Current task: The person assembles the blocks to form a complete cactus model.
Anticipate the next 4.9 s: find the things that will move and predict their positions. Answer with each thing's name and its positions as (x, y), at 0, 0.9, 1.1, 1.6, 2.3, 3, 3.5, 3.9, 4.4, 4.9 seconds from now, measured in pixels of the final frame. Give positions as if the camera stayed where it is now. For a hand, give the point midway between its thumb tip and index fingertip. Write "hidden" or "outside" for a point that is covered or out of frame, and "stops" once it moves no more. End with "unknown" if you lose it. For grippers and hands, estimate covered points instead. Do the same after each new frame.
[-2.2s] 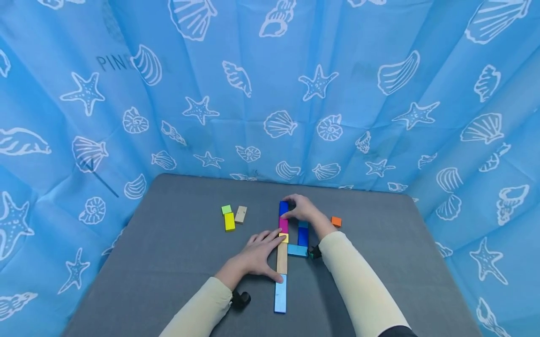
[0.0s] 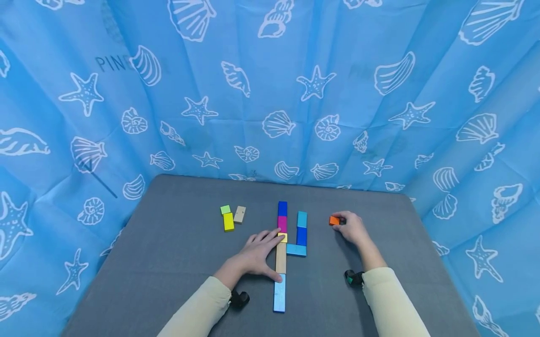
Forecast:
small orange block: (334, 221) (320, 212) (316, 209) (301, 199) (284, 196) stops
right hand: (338, 221) (325, 211) (321, 208) (305, 198) (288, 195) (286, 197) (291, 192) (300, 213) (305, 234) (305, 233)

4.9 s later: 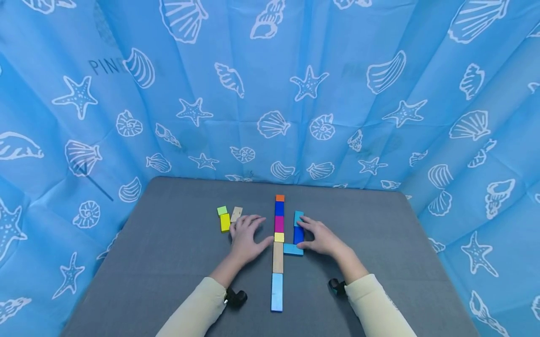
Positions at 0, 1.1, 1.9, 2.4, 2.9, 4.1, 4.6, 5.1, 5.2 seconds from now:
short natural wood block: (236, 213) (249, 217) (266, 229) stops
yellow rectangular block: (225, 222) (225, 222) (225, 222) (225, 222) (225, 222) (226, 223) (240, 216) (255, 211) (257, 211)
left hand: (274, 229) (254, 216) (270, 228) (272, 228) (273, 225) (230, 223) (243, 216) (259, 211) (260, 211)

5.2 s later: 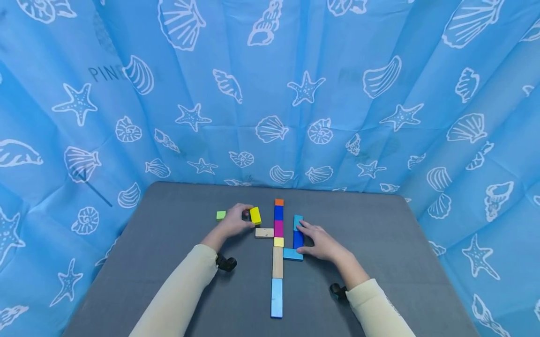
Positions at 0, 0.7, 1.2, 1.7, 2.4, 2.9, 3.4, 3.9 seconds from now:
small light green block: (221, 215) (221, 215) (221, 215) (221, 215) (221, 215) (221, 215) (227, 208) (238, 202)
left hand: (259, 215) (263, 219) (259, 214) (229, 207) (225, 213) (227, 214) (233, 208) (243, 202)

